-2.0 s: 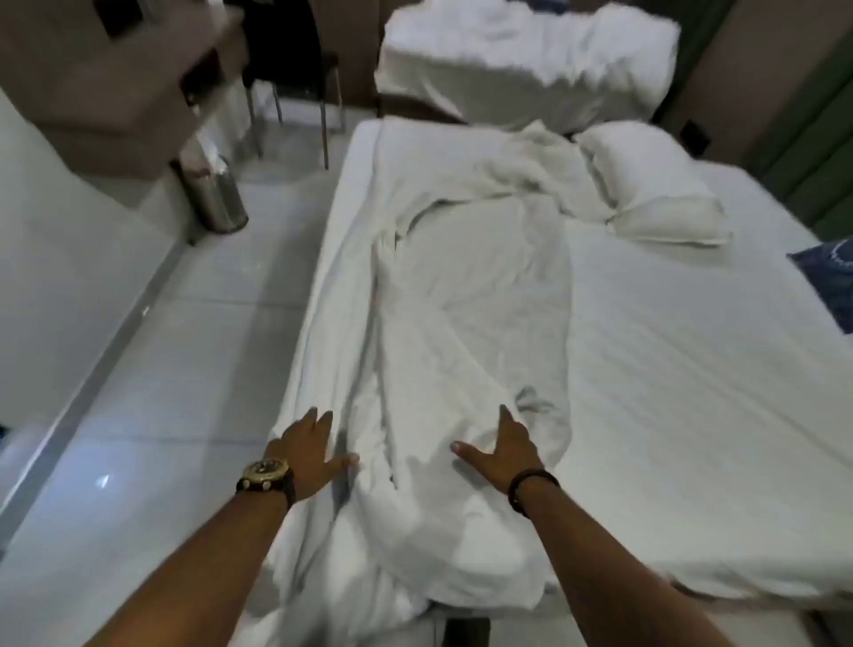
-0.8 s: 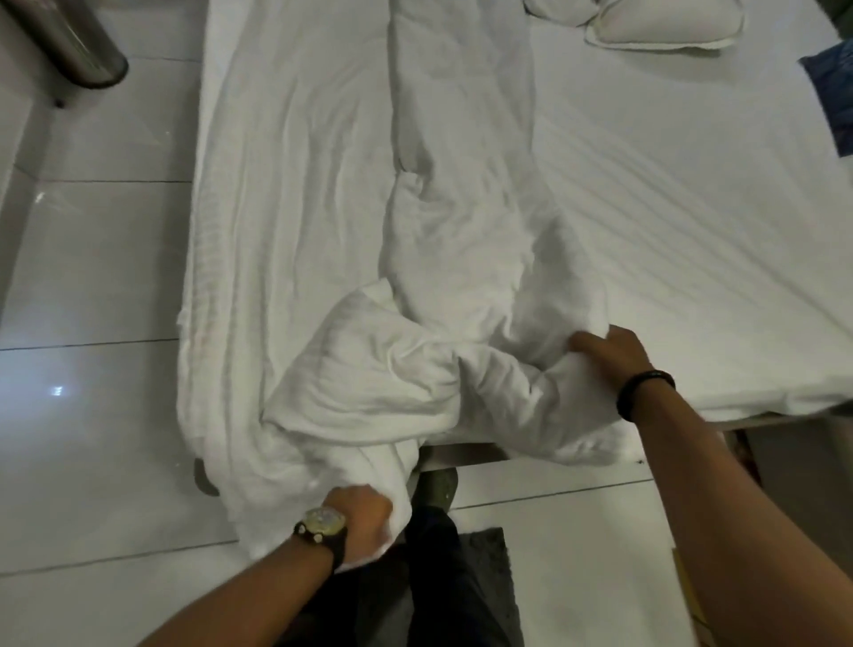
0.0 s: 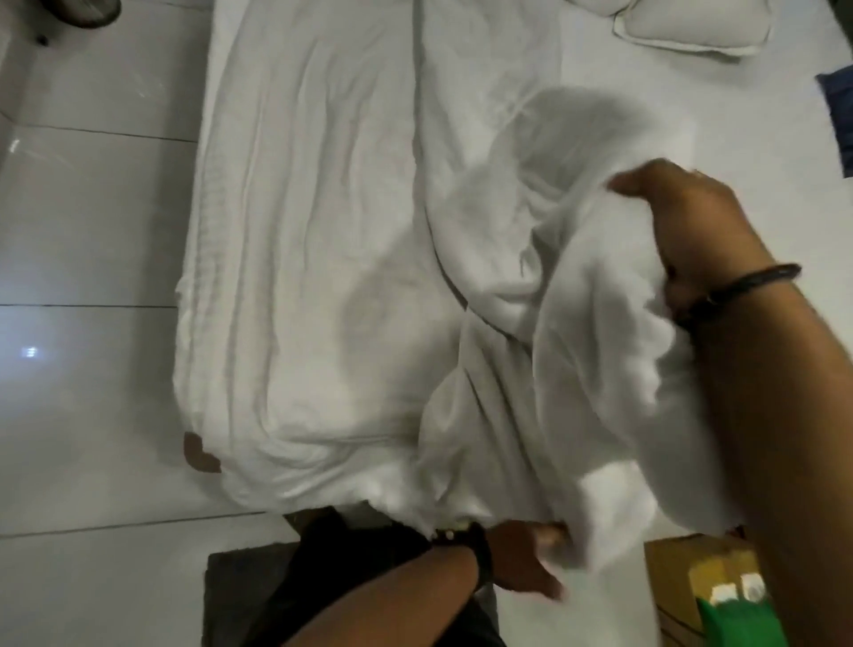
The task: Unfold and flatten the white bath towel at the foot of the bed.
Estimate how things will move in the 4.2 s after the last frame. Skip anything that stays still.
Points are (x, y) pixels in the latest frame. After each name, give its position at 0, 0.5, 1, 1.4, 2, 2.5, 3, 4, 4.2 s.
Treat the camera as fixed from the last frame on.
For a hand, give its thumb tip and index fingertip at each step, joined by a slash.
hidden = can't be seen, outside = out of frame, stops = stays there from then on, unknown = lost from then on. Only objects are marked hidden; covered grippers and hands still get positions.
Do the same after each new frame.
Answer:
white bath towel: (440, 273) (375, 245) (377, 256) (391, 287) (385, 279) (397, 283) (396, 259) (430, 237) (425, 244)
left hand: (552, 552)/(542, 513) (345, 359)/(337, 333) (173, 405)/(177, 398) (210, 429)/(206, 424) (158, 393)/(150, 402) (186, 372)/(167, 381) (365, 382)/(347, 337) (467, 317)/(441, 260) (467, 315)/(442, 257)
right hand: (614, 172)/(610, 175) (402, 307)/(374, 320) (462, 391)/(483, 400) (545, 458)/(556, 481) (533, 341)/(560, 372) (588, 331)/(594, 357) (434, 352)/(448, 327) (490, 238)/(507, 216) (542, 307)/(564, 290)

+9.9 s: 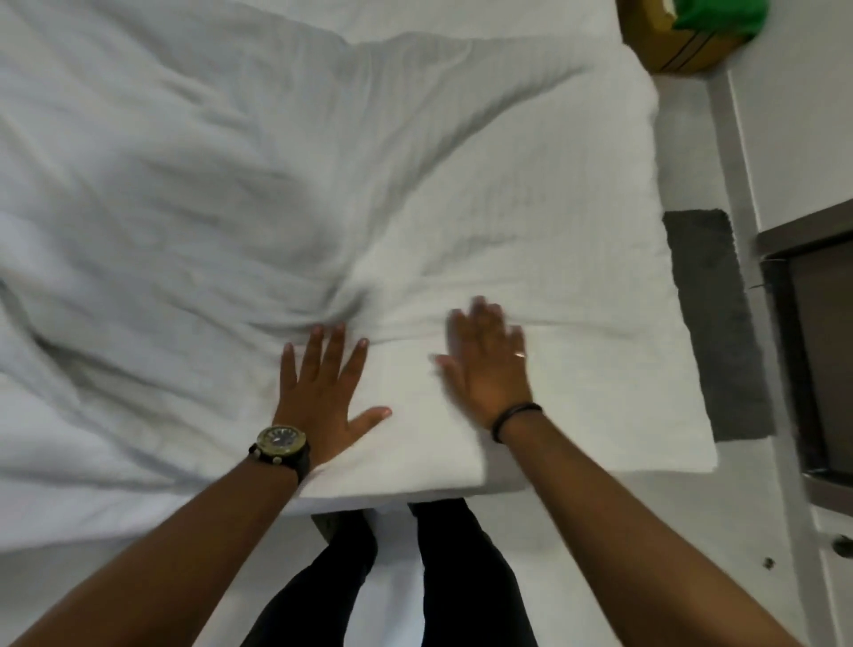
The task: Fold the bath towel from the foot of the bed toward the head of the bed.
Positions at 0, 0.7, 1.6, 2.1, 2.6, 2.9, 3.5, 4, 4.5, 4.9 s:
white bath towel: (367, 253) (394, 251) (386, 192) (423, 186) (425, 190) (429, 215) (258, 242) (149, 243) (74, 266) (53, 291)
left hand: (387, 407)/(357, 343) (354, 225)/(335, 182) (388, 143)/(370, 94) (390, 142)/(364, 83) (389, 145)/(365, 84) (389, 139)/(367, 81) (148, 332)/(132, 270) outside/(21, 388) outside (9, 463)/(16, 402)
right hand: (443, 355)/(462, 315) (440, 237)/(456, 205) (409, 137)/(423, 110) (565, 74)/(609, 67) (566, 120)/(605, 111) (419, 151)/(457, 127) (175, 323)/(222, 294) (205, 417)/(269, 361) (170, 497)/(161, 479) outside/(50, 413)

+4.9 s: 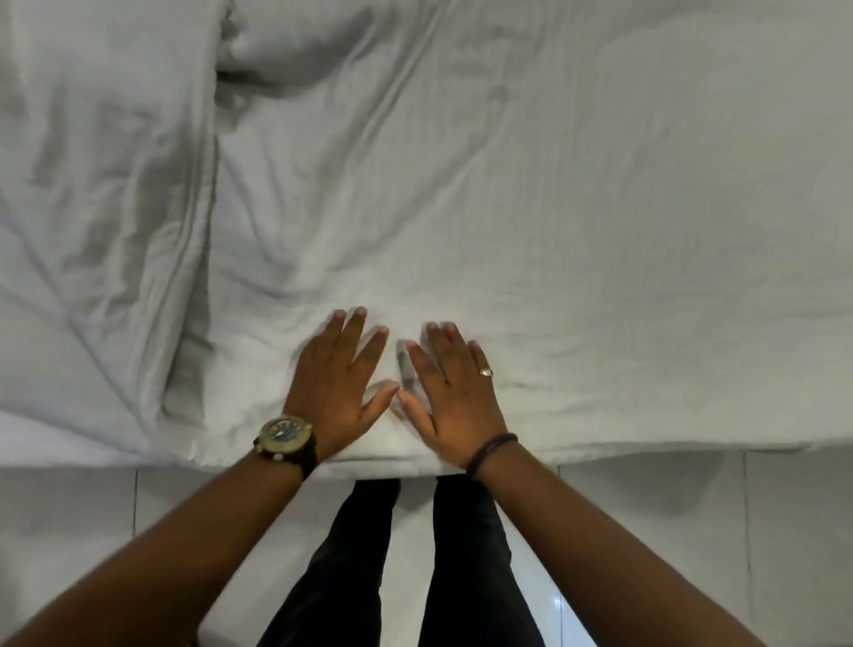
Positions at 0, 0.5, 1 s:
white bath towel: (426, 233) (487, 225) (511, 217)
left hand: (391, 385)/(374, 334) (422, 380)/(386, 315) (454, 252)/(423, 194)
right hand: (403, 389)/(413, 345) (526, 345)/(549, 312) (625, 207)/(664, 193)

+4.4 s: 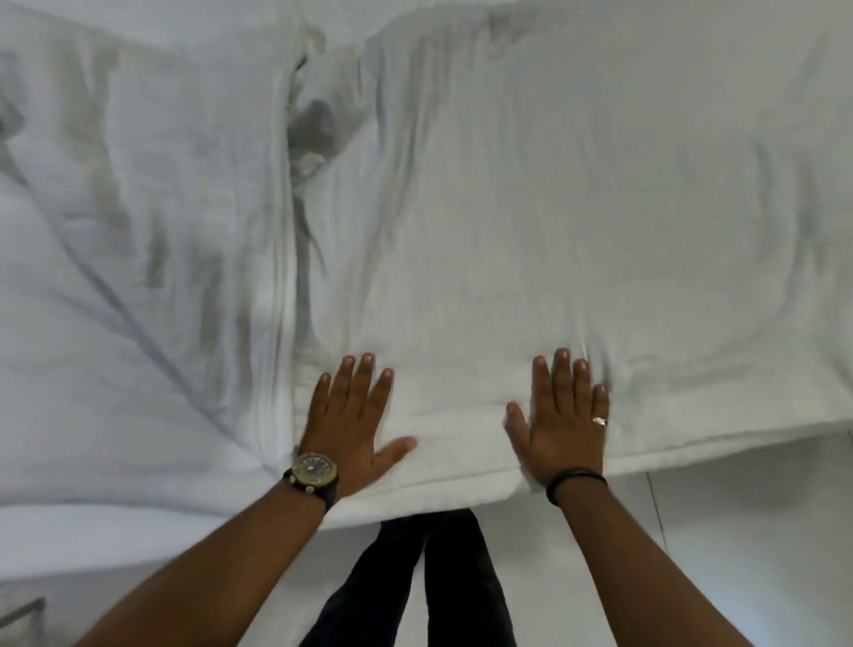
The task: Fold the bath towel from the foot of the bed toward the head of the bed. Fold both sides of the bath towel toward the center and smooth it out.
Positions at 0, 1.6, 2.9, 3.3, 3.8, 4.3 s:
white bath towel: (426, 260) (275, 293) (153, 303) (148, 293) (72, 318) (68, 307)
left hand: (406, 440)/(380, 375) outside/(13, 496) (11, 446)/(106, 333) outside/(113, 341) outside/(44, 301) outside
right hand: (514, 410)/(543, 363) (230, 467)/(293, 396) (41, 420)/(178, 417) (49, 415)/(178, 415) outside outside

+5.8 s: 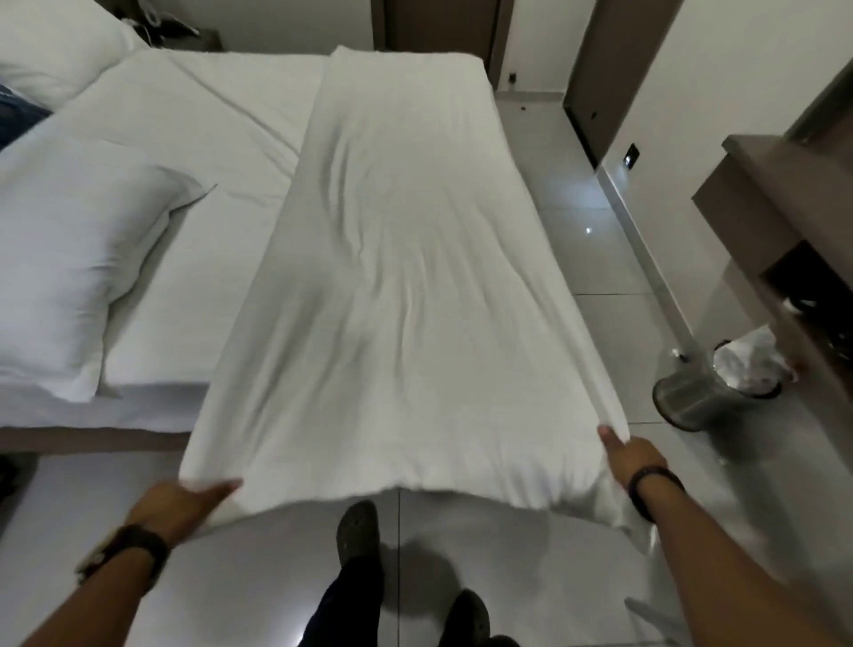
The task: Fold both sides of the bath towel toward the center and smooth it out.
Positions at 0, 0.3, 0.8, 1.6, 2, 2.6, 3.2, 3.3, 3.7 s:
white bath towel: (407, 293) (424, 300) (426, 308) (379, 153) (388, 169) (404, 201) (412, 193) (413, 192) (408, 186)
left hand: (244, 482)/(204, 501) (284, 498)/(248, 500) (267, 490)/(238, 501) (244, 108)/(245, 127) (331, 208)/(331, 199) (378, 218)/(363, 214) (395, 199)/(378, 183) (407, 216)/(388, 203) (478, 276)/(470, 244)
right hand: (605, 422)/(619, 452) (582, 443)/(591, 464) (592, 423)/(591, 439) (548, 126)/(537, 133) (468, 221)/(483, 217) (496, 213)/(521, 215) (496, 183)/(520, 199) (502, 207)/(522, 226) (515, 225)/(526, 235)

